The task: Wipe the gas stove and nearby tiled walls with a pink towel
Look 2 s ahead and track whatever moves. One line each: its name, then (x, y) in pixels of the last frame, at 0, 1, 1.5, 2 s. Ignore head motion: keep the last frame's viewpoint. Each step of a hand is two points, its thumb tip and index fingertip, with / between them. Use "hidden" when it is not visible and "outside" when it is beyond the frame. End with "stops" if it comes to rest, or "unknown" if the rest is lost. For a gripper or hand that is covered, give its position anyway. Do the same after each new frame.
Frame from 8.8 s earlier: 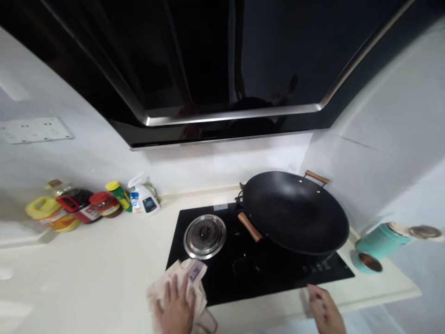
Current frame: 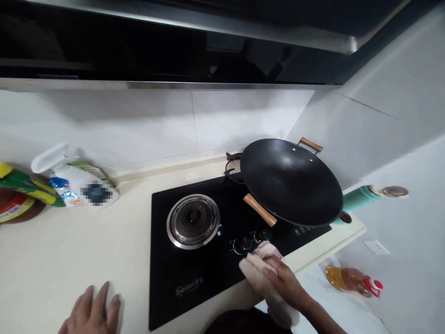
pink towel: (264, 276) (224, 231) (230, 219) (227, 280)
right hand: (265, 266)/(260, 263) (234, 224)/(232, 214) (223, 225)/(229, 216) (239, 284)/(232, 268)

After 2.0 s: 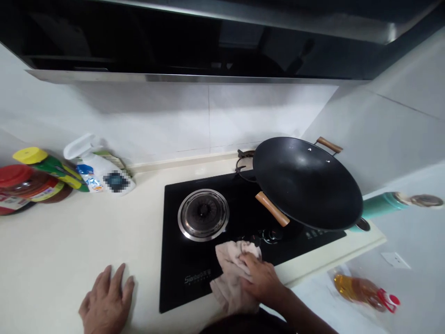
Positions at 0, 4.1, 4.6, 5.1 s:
pink towel: (234, 274) (245, 208) (265, 217) (323, 247)
right hand: (246, 279)/(239, 263) (256, 217)/(258, 201) (285, 226)/(283, 218) (331, 251)/(335, 239)

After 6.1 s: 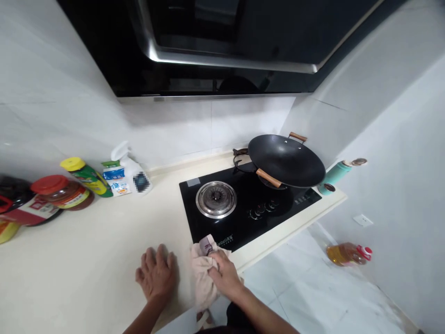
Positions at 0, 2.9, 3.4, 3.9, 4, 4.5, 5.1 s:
pink towel: (207, 269) (242, 229) (242, 229) (242, 229) (242, 229) (237, 234) (191, 251)
left hand: (168, 254)/(161, 247) (169, 260)/(162, 251) (168, 259)/(162, 250) (173, 252)/(169, 244) (197, 240)/(197, 229) (255, 232)/(250, 216) (202, 241)/(198, 227)

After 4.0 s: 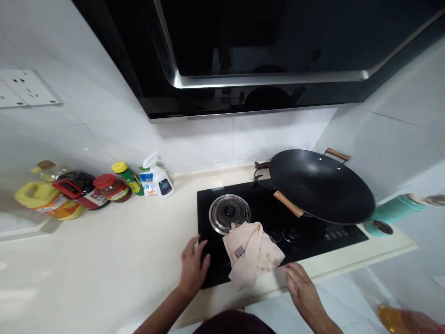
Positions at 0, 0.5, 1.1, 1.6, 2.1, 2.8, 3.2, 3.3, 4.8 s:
pink towel: (252, 252) (247, 256) (199, 261) (196, 223) (194, 193) (179, 271) (163, 234) (161, 225) (172, 237)
left hand: (204, 254)/(206, 242) (267, 261)/(265, 240) (210, 255)/(208, 239) (205, 217)/(202, 207) (204, 188)/(201, 182) (189, 273)/(189, 252) (173, 226)/(169, 216) (172, 214)/(167, 207) (175, 225)/(175, 219)
right hand: (286, 277)/(278, 271) (271, 262)/(269, 251) (269, 263)/(265, 260) (255, 227)/(257, 218) stops

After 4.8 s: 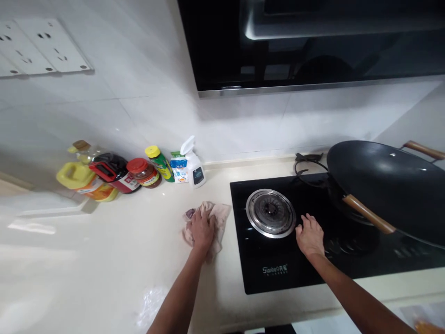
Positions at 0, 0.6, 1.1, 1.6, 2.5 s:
pink towel: (206, 227) (250, 265) (231, 189) (236, 211) hidden
left hand: (210, 216)/(208, 209) (263, 275)/(264, 255) (240, 185)/(237, 178) (247, 208)/(247, 197) unknown

